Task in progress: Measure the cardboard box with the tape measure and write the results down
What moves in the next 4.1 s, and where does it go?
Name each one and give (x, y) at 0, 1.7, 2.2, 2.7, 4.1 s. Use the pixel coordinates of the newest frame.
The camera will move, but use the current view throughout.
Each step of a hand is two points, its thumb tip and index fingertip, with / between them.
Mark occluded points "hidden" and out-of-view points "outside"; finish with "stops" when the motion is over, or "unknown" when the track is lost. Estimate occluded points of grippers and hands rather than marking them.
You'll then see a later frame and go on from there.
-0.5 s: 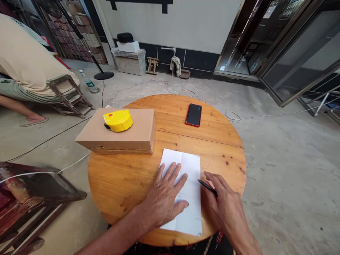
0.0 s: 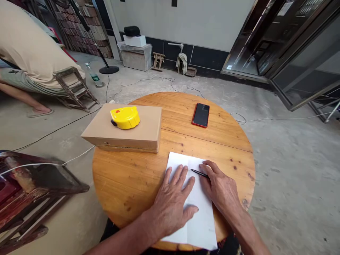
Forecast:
black pen: (202, 174) outside outside outside (234, 222)
white creased paper sheets: (191, 200) (184, 207) (184, 207) (184, 207) (193, 201)
right hand: (206, 175)/(201, 167) (248, 246)/(233, 225) outside/(239, 244) outside/(242, 243) (220, 218)/(218, 206)

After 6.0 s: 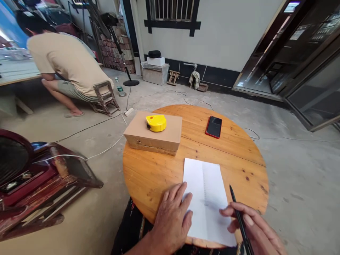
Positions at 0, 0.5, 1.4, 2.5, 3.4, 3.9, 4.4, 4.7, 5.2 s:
brown cardboard box: (154, 134) (154, 134) (154, 134) (154, 134) (154, 134) (146, 148) (149, 164) stops
yellow tape measure: (156, 123) (156, 123) (156, 123) (163, 117) (194, 127) (194, 162) (260, 195) (251, 209) (256, 221)
black pen: (240, 221) (205, 175) (209, 183) stops
white creased paper sheets: (207, 200) (201, 194) (201, 194) (201, 194) (201, 194) (201, 194) (201, 194) (211, 195) (208, 194)
left hand: (188, 211)/(193, 196) (193, 215)/(193, 193) (198, 216)/(191, 196) (191, 200)/(190, 194) (123, 124)/(125, 123) (121, 163)/(117, 149) (157, 245)/(158, 229) (233, 245)/(227, 226) (193, 227)/(202, 210)
right hand: (241, 212)/(229, 208) (204, 177)/(201, 168) (193, 165)/(193, 160) (162, 112)/(161, 112) (199, 120)/(193, 119) (200, 160)/(187, 152) (279, 195)/(256, 179) (264, 212)/(245, 198) (264, 223)/(244, 202)

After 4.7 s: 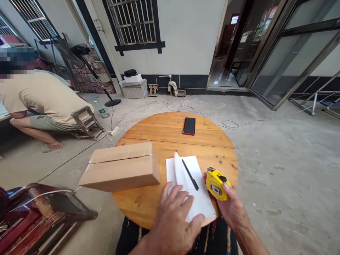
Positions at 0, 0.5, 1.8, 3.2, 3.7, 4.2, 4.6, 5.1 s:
yellow tape measure: (217, 184) (221, 193) (226, 182) (167, 234) (110, 252) (198, 154) (189, 138) (194, 138)
white creased paper sheets: (189, 184) (192, 186) (198, 174) stops
left hand: (201, 215)/(198, 202) (180, 218)/(185, 199) (67, 196)/(38, 187) (120, 228)/(124, 229) (38, 237)/(47, 241) (90, 156)/(89, 166) (102, 154)/(100, 163) (108, 152)/(110, 143)
right hand: (224, 183)/(213, 177) (224, 191)/(214, 181) (229, 180)/(215, 168) unknown

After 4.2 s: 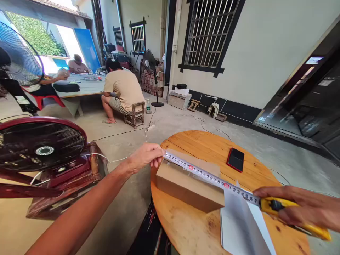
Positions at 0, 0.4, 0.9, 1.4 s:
yellow tape measure: (290, 214) (265, 183) (267, 184) (268, 189)
left hand: (167, 153)/(161, 160) (167, 153)/(161, 159) (171, 153)/(169, 144) (172, 152)/(172, 148)
right hand: (274, 209)/(257, 192) (253, 181)/(239, 179) (256, 184)/(244, 182) (257, 191)/(241, 186)

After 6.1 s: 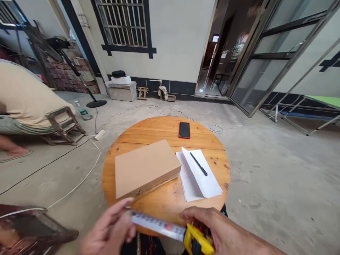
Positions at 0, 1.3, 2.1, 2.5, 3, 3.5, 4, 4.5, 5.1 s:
brown cardboard box: (147, 170) (136, 160) (132, 160) stops
yellow tape measure: (198, 241) (135, 147) stops
black pen: (199, 164) hidden (208, 159) (210, 164) (211, 168) (218, 176) (217, 185) (211, 191) (211, 165)
white creased paper sheets: (197, 174) (197, 174) (199, 172) (197, 176) (197, 178) (196, 189) (195, 186) stops
left hand: (140, 214)/(141, 203) (123, 177)/(110, 169) (210, 194)/(203, 192) (190, 199)/(192, 188) (191, 202)/(194, 192) (184, 208)/(188, 201) (188, 207)/(190, 197) (186, 190)/(189, 186) (184, 186)/(190, 178)
right hand: outside/(183, 230) (162, 153)/(162, 145) (210, 164)/(208, 166) (212, 169)/(212, 172) (213, 174)/(214, 177) (218, 177)/(221, 181) (216, 190)/(214, 195) (211, 195)/(213, 205) (220, 171)/(212, 170)

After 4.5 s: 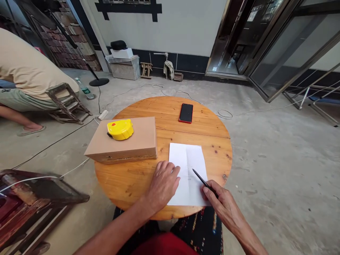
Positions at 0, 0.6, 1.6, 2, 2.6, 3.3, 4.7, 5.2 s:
black pen: (205, 183) (209, 158) (191, 141) (209, 134) (189, 139) (211, 132) (195, 142) (205, 138)
left hand: (177, 178)/(181, 174) (176, 174)/(183, 166) (181, 173)/(183, 162) (180, 172)/(183, 161) stops
right hand: (204, 188)/(205, 196) (218, 165)/(208, 162) (188, 137)/(184, 140) (201, 129)/(200, 135) (178, 138)/(178, 142) (199, 130)/(198, 132) (184, 139)/(182, 141) (191, 136)/(189, 136)

